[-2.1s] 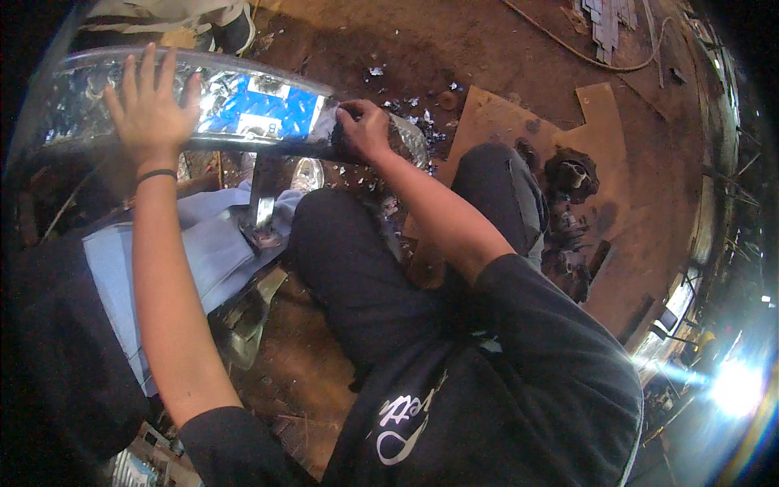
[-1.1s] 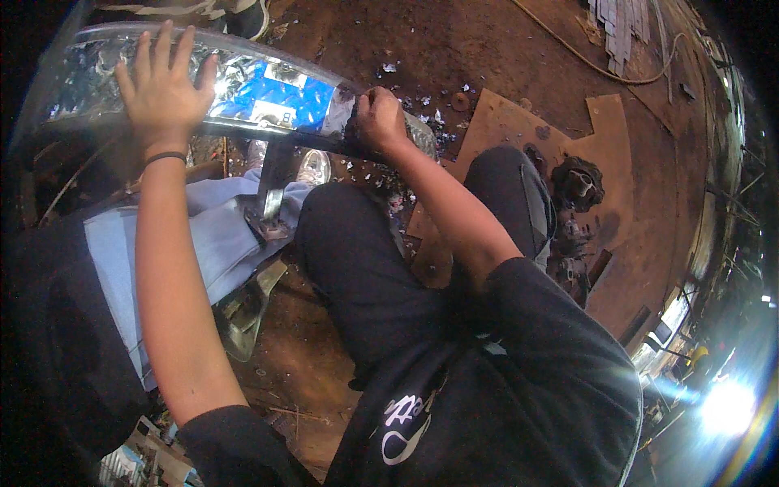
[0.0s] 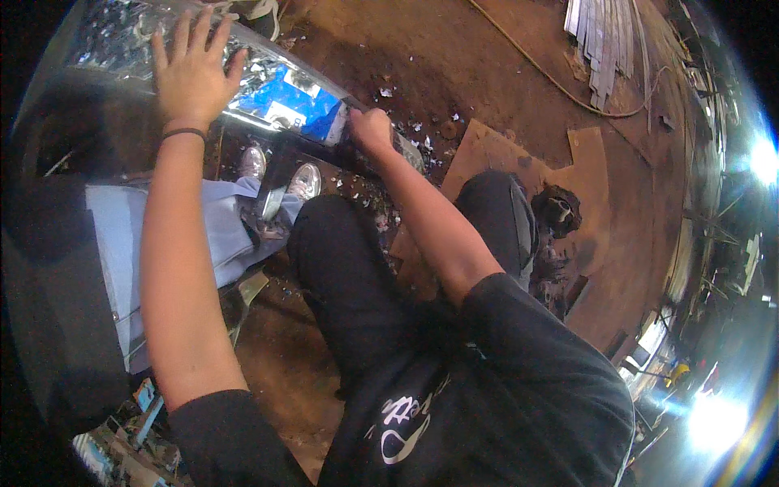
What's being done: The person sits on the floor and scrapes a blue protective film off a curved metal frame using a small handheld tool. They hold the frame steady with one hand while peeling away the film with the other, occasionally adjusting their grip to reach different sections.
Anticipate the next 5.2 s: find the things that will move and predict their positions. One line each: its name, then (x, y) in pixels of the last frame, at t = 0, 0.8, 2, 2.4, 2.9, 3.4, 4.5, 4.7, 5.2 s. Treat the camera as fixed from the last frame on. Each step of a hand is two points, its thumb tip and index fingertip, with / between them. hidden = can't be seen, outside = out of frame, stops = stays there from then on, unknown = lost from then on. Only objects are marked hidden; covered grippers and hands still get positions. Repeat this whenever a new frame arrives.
small scraping tool: (349, 108) hidden hidden hidden (358, 130) (354, 125) (355, 124) (361, 125) (363, 121)
left hand: (234, 49)/(224, 18) (236, 52)/(225, 20) (364, 55)/(368, 59) (367, 58)/(374, 61) (298, 58)/(300, 52) (283, 55)/(289, 60) (311, 35)/(320, 36) stops
right hand: (354, 113)/(361, 121) (352, 124)/(379, 104) (347, 118)/(365, 93) (350, 115)/(370, 93) (352, 134)/(364, 113) (354, 129)/(365, 121) (352, 127)/(362, 121) (358, 129)/(365, 124) (362, 122)/(370, 123)

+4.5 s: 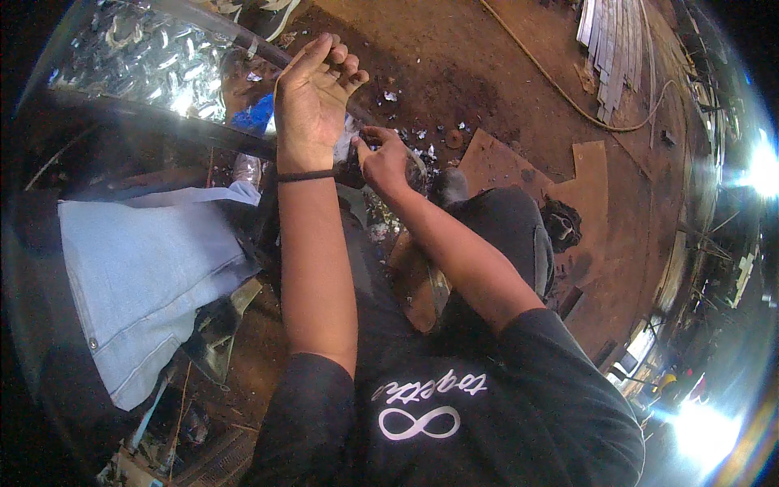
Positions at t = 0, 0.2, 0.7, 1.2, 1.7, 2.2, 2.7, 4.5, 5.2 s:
small scraping tool: (358, 135) (364, 136) (366, 132) hidden hidden hidden hidden hidden (347, 164)
left hand: (316, 40)/(327, 41) (311, 40)/(323, 42) (312, 41)/(323, 41) (298, 40)/(307, 44) (287, 41)/(298, 43) stops
right hand: (355, 139)/(366, 132) (361, 141)/(369, 135) (366, 133)/(373, 133) (401, 118)/(387, 136) (416, 126)/(390, 150) (403, 122)/(380, 152) (380, 123)/(363, 154) (385, 120)/(366, 150) (348, 171)/(355, 164)

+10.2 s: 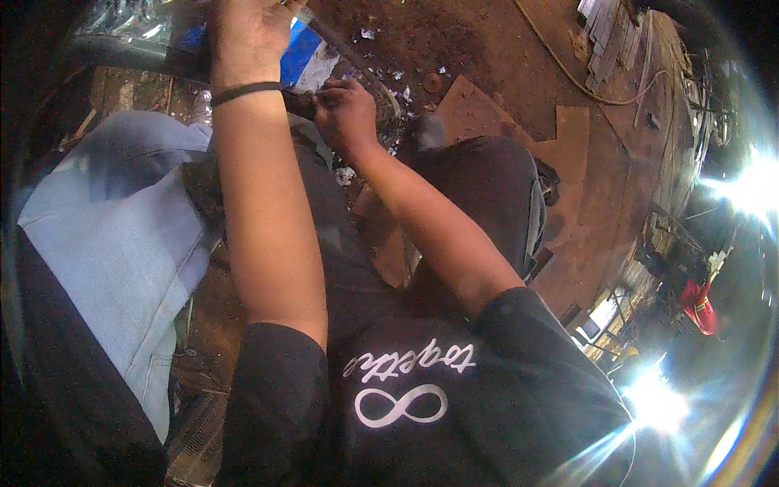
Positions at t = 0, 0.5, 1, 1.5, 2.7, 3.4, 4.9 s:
small scraping tool: (315, 97) (314, 96) (315, 98) (313, 98) (315, 97) (315, 97) (331, 87)
right hand: (318, 103)/(319, 95) (317, 101)/(322, 92) (315, 103)/(321, 96) (316, 101)/(323, 95) (317, 100)/(324, 93) (315, 99)/(324, 94) (340, 88)/(338, 89)

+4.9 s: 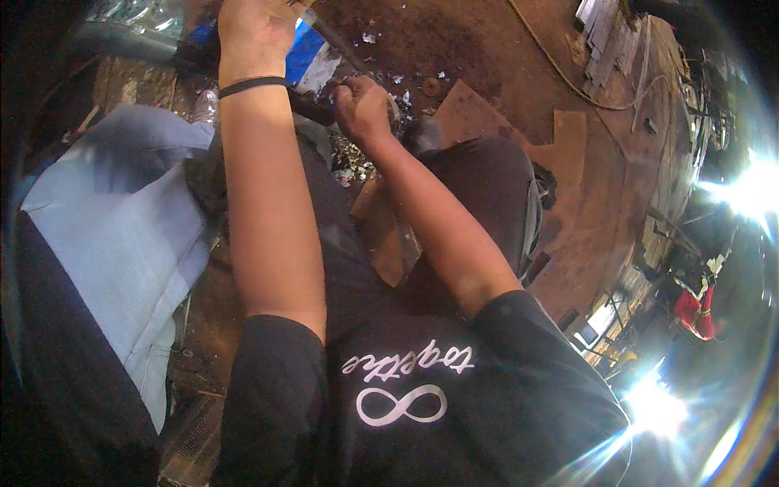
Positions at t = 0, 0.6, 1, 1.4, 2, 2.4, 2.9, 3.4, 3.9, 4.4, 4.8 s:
small scraping tool: (333, 88) (319, 97) (318, 96) (323, 92) (320, 95) (320, 94) (319, 95) (332, 91) (322, 94) stops
right hand: (342, 89)/(340, 90) (320, 104)/(324, 97) (320, 105)/(323, 97) (331, 95)/(332, 98) (322, 100)/(326, 94) (323, 97)/(328, 91) (324, 98)/(328, 92) (336, 98)/(335, 90) (319, 102)/(326, 92) (325, 104)/(324, 91) (327, 113)/(323, 96)

